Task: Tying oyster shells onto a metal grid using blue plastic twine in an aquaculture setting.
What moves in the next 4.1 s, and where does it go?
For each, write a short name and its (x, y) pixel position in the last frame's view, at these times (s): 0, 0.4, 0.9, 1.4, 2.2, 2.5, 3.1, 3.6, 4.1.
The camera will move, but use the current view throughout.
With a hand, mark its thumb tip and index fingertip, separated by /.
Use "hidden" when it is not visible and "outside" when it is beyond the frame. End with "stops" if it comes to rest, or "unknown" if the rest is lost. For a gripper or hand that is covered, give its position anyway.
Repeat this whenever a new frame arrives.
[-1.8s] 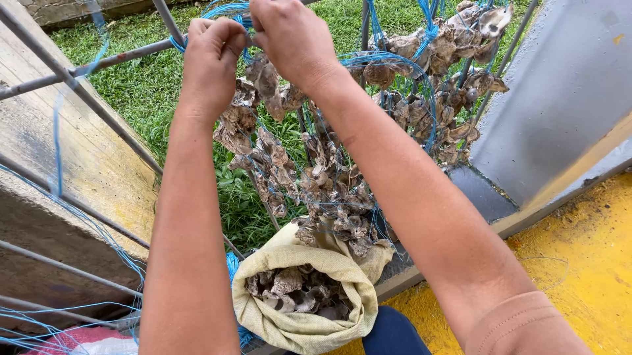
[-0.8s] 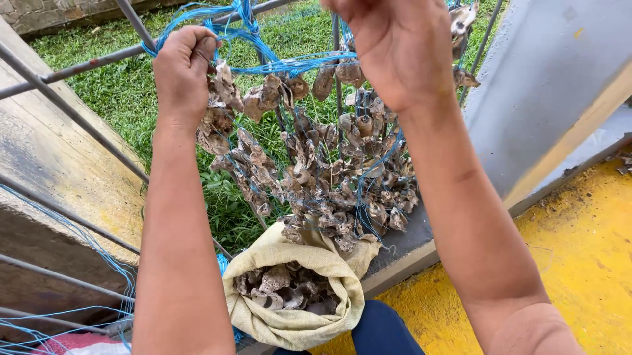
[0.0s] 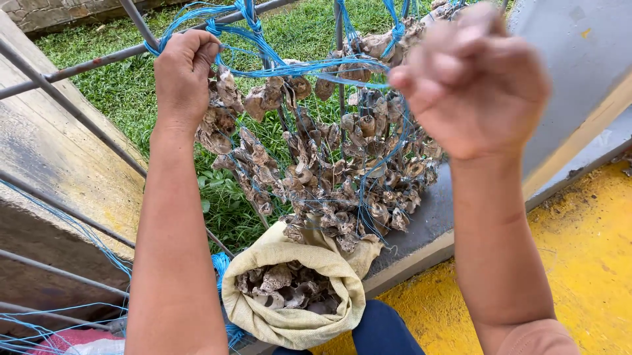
strand of blue twine: (331, 78) (358, 120) (328, 205) (302, 234) (298, 254) (283, 270) (286, 257) (282, 298) (285, 307)
brown oyster shell: (227, 89) (225, 86) (242, 99) (241, 96) (244, 102) (243, 104) (237, 111) stops
left hand: (217, 42)/(219, 44) (221, 45)/(222, 46) (238, 72)/(210, 78) (211, 74)/(220, 77) (217, 78)/(226, 76) (220, 82)/(228, 79) (266, 261)/(270, 241) (183, 295)/(200, 286) (295, 291)/(300, 293)
right hand: (477, 36)/(437, 20) (539, 109)/(524, 127) (430, 227)/(415, 233) (363, 274)/(350, 281) (342, 297)/(332, 300) (339, 296)/(331, 299) (337, 280)/(329, 281) (321, 298)/(317, 295) (287, 301)/(278, 289)

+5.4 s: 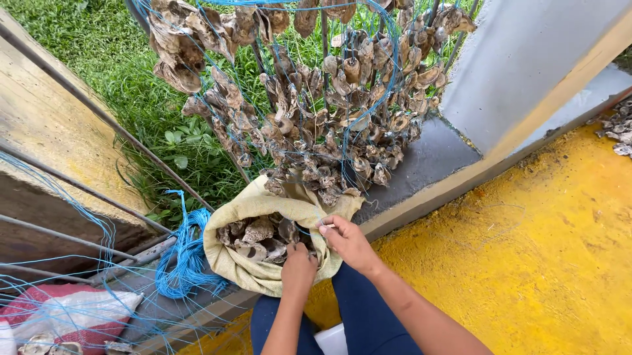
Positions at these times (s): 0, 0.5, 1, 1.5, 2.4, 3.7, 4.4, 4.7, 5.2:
strand of blue twine: (314, 227) (304, 230) (303, 233) (299, 244) (296, 241) (276, 234) (235, 236) (249, 230) (245, 211)
round pale oyster shell: hidden hidden hidden (274, 242) (282, 246) (302, 227) (277, 158) (269, 138) (251, 120)
left hand: (313, 257)/(304, 252) (282, 248)/(286, 237) (290, 246)/(289, 229) (254, 233)/(265, 219) (266, 234)/(277, 228) (252, 240)/(256, 238) (202, 312)/(202, 305) (220, 314)/(223, 309) (239, 301)/(241, 299)
right hand: (323, 229)/(317, 228) (313, 241)/(309, 238) (313, 246)/(308, 242) (303, 252)/(301, 246) (300, 246)/(298, 241) (296, 229)/(300, 222) (272, 156)/(273, 148) (258, 129)/(257, 119) (238, 109)/(235, 99)

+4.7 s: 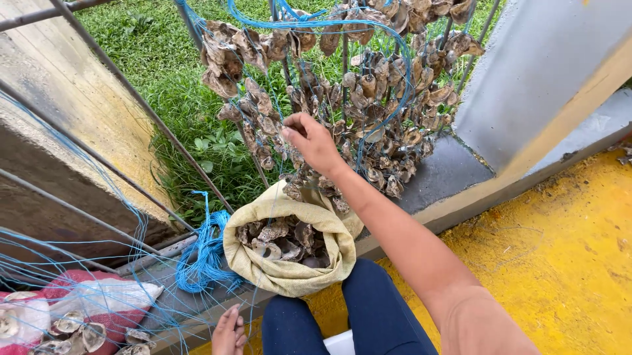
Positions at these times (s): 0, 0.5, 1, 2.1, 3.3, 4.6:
strand of blue twine: (269, 227) (267, 210) (255, 175) (235, 156) (264, 81) (338, 124)
round pale oyster shell: (293, 140) (278, 124) (283, 133) (287, 131) (271, 99) (274, 116)
left hand: (235, 309)/(238, 305) (254, 298)/(255, 297) (269, 193)/(266, 179) (261, 113)/(263, 108) (267, 90)/(262, 91) (270, 103)/(275, 95)
right hand: (284, 131)/(284, 124) (268, 114)/(266, 106) (271, 117)/(268, 115) (274, 114)/(272, 111) (278, 92)/(282, 86) (456, 111)/(443, 115)

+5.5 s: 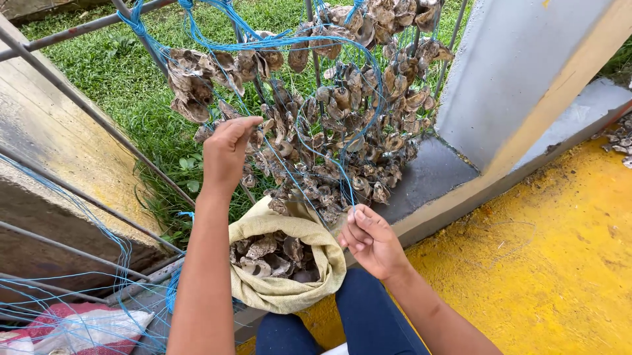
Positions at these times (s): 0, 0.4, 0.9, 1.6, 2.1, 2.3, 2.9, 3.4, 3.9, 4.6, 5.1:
strand of blue twine: (306, 199) (301, 205) (300, 207) (294, 217) (299, 216) (299, 215) (279, 250) (270, 256) (285, 236) (306, 243) (308, 242)
round pale oyster shell: (259, 133) (269, 149) (270, 155) (267, 156) (262, 154) (256, 142) stops
left hand: (251, 130)/(258, 119) (252, 139)/(252, 130) (248, 143)/(253, 135) (246, 145)/(251, 139) (251, 159)/(238, 139) (259, 203)/(261, 184) (269, 252)/(280, 251) (235, 250)/(244, 246) (301, 253)/(306, 252) (310, 267)/(311, 270) (310, 270)/(303, 266)
right hand: (359, 214)/(355, 221) (344, 220)/(340, 229) (320, 246)/(315, 251) (317, 249)/(313, 254) (318, 246)/(313, 251) (317, 244)/(313, 250) (294, 253)/(293, 251) (293, 253)/(293, 248) (293, 240)/(289, 243) (318, 250)/(317, 252) (320, 249)/(317, 251)

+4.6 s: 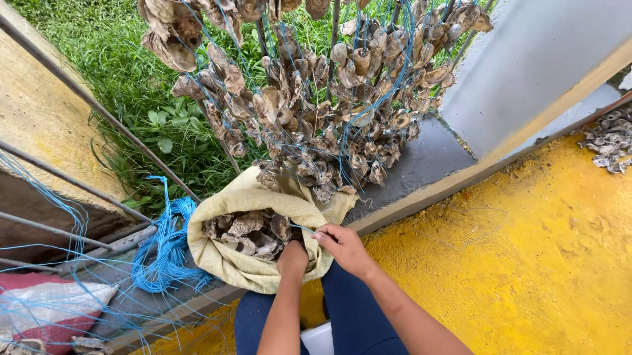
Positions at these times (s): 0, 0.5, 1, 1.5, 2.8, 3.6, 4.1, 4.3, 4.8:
strand of blue twine: (304, 228) (306, 227) (304, 231) (308, 232) (301, 251) (307, 243) (304, 246) (297, 239) (289, 247)
small white oyster shell: hidden hidden hidden hidden (287, 232) (283, 235) (299, 245) (303, 241) (307, 222)
left hand: (298, 247)/(298, 249) (299, 250)/(291, 245) (273, 243)/(273, 238) (297, 249)/(298, 246) (269, 233)/(275, 224) (266, 234)/(269, 223) (287, 236)/(278, 223) (288, 236)/(287, 231) (272, 259)/(273, 250)
right hand: (317, 237)/(315, 238) (319, 236)/(315, 237) (315, 240)/(315, 245) (320, 240)/(317, 244) (308, 256)/(306, 250) (317, 248)/(314, 243) (309, 251)/(310, 243) (298, 259)/(305, 241) (307, 222)/(307, 216)

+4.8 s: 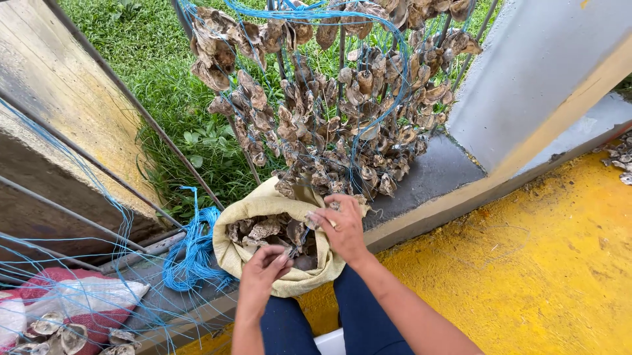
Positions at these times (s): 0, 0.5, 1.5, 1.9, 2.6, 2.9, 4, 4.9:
strand of blue twine: (297, 244) (273, 253) (280, 238) (250, 213) (284, 160) (285, 159) (286, 176) (319, 211)
small white oyster shell: (313, 219) (305, 173) (286, 183) (283, 183) (286, 182) (284, 182) (285, 181) (293, 185)
left hand: (282, 255)/(283, 248) (233, 326)/(235, 322) (293, 204)/(292, 194) (281, 196)/(281, 191) (283, 163)/(282, 158) (283, 163)/(284, 156) (278, 167)/(277, 161) (283, 179)/(288, 169)
right hand: (312, 219)/(313, 215) (304, 175)/(306, 167) (286, 181)/(282, 175) (285, 181)/(290, 171) (286, 176)/(290, 171) (289, 168)/(291, 163) (299, 197)/(294, 190) (353, 229)/(344, 235)

